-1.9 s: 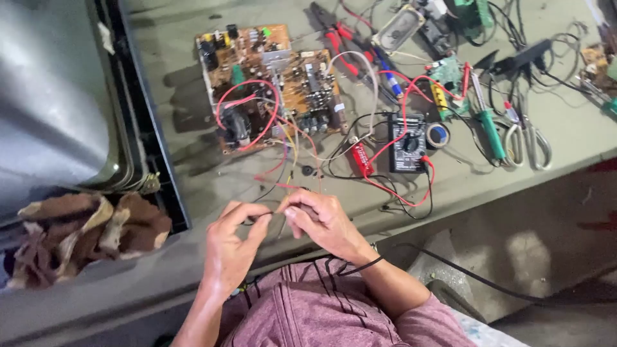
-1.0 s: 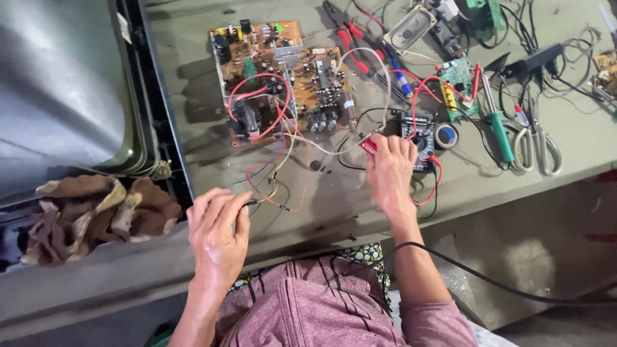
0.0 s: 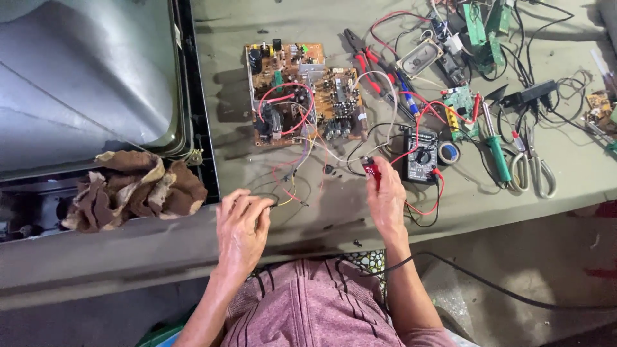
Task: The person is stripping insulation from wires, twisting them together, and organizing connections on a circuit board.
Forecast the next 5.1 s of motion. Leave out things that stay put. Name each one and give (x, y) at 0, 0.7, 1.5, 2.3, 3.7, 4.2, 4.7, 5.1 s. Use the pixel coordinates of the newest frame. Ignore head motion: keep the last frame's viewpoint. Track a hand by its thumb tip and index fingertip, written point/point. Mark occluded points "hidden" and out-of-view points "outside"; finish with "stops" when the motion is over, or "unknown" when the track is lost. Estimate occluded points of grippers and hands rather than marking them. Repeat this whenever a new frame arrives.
yellow and blue wire bundle: (285, 200) (287, 196) (293, 209) (301, 198) (278, 164) (273, 162) (273, 162) (278, 161)
left hand: (266, 208)/(272, 205) (270, 205)/(274, 201) (287, 211)/(290, 210) (289, 213)/(290, 212) (272, 171)/(271, 175) (272, 173)/(266, 175) (268, 173)/(268, 174) (275, 178)/(272, 179)
right hand: (373, 178)/(377, 157) (353, 184)/(349, 168) (299, 210)/(296, 208) (314, 204)/(308, 202) (284, 176)/(281, 175) (279, 168)/(276, 171) (274, 174)/(275, 172) (286, 172)/(282, 167)

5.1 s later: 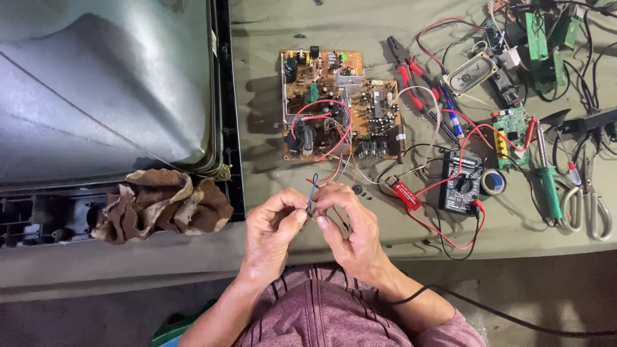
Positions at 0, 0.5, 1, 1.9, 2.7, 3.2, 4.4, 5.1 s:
yellow and blue wire bundle: (311, 198) (323, 198) (330, 195) (326, 204) (313, 203) (311, 206) (328, 209) (330, 214)
short gray wire piece: hidden hidden hidden hidden (312, 224) hidden hidden (311, 243)
left hand: (305, 212)/(303, 214) (313, 217)/(315, 219) (325, 215)/(327, 210) (323, 223)/(325, 225) (307, 214)/(310, 214) (305, 215)/(310, 213) (320, 217)/(321, 218) (321, 223)/(327, 218)
right hand: (320, 214)/(316, 209) (324, 205)/(320, 208) (332, 204)/(323, 205) (325, 211)/(326, 213) (325, 217)/(324, 207) (321, 215)/(316, 212) (336, 212)/(330, 214) (337, 213)/(331, 216)

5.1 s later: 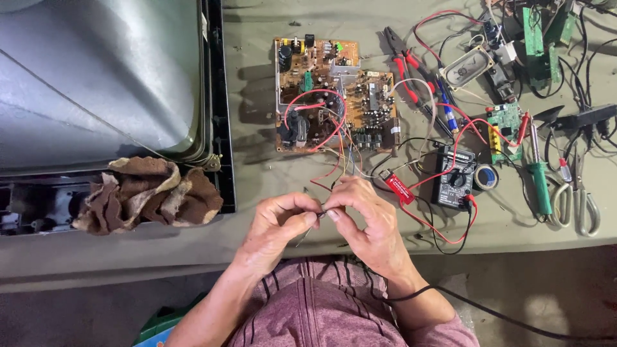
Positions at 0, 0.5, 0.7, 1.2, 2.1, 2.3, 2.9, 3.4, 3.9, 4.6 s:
yellow and blue wire bundle: (323, 207) (320, 206) (319, 199) (319, 199) (314, 201) (312, 202) (314, 197) (316, 196) stops
left hand: (314, 216)/(320, 211) (316, 219)/(318, 213) (306, 209)/(309, 205) (310, 208)/(311, 210) (301, 213)/(307, 217) (304, 214)/(308, 214) (309, 208)/(311, 207) stops
right hand: (331, 206)/(324, 208) (334, 208)/(326, 202) (327, 211)/(327, 211) (322, 204)/(321, 205) (316, 206)/(317, 211) (317, 208)/(315, 209) (315, 206)/(319, 202) (324, 206)/(322, 204) stops

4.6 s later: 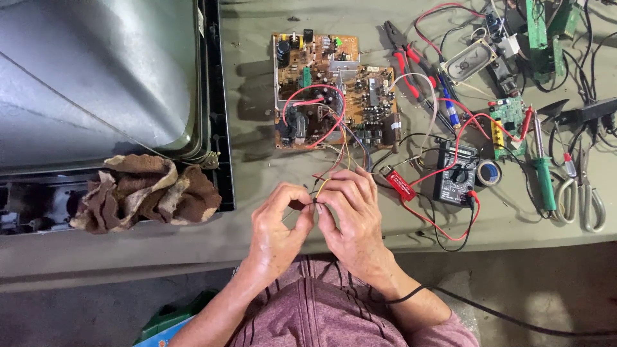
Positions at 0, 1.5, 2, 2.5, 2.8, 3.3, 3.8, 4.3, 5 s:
left hand: (307, 204)/(310, 202) (311, 209)/(310, 207) (314, 213)/(313, 208) (316, 208)/(315, 209) (310, 208)/(313, 209) (305, 211)/(307, 215) (305, 213)/(311, 217) (309, 213)/(309, 213) (307, 214)/(306, 210)

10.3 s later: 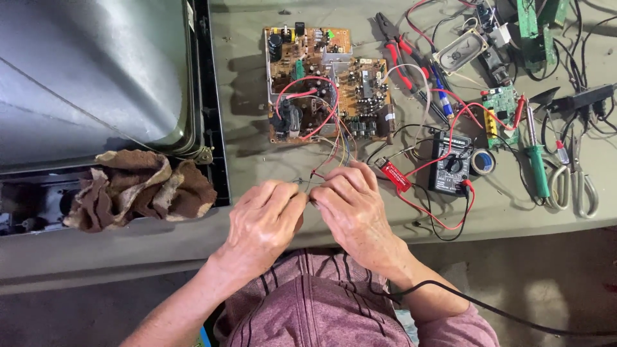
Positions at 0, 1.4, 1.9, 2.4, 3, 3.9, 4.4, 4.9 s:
yellow and blue wire bundle: (308, 188) (309, 192) (306, 193) (309, 191) (310, 191) (307, 192) (323, 176) (321, 180)
short gray wire piece: hidden hidden (282, 206) (282, 206) (282, 206) (282, 206) (292, 200) (303, 195)
left hand: (298, 197)/(302, 202) (299, 202)/(307, 206) (319, 283)/(359, 275) (581, 327)/(574, 289) (385, 166)/(385, 151) (505, 269)/(488, 212) (315, 192)/(320, 169) (306, 191)/(309, 186)
right hand: (316, 194)/(313, 197) (313, 195)/(313, 198) (319, 191)/(318, 193) (324, 191)/(320, 194) (324, 192)/(320, 195) (322, 194)/(318, 196) (333, 179)/(330, 179) (328, 180)/(325, 180)

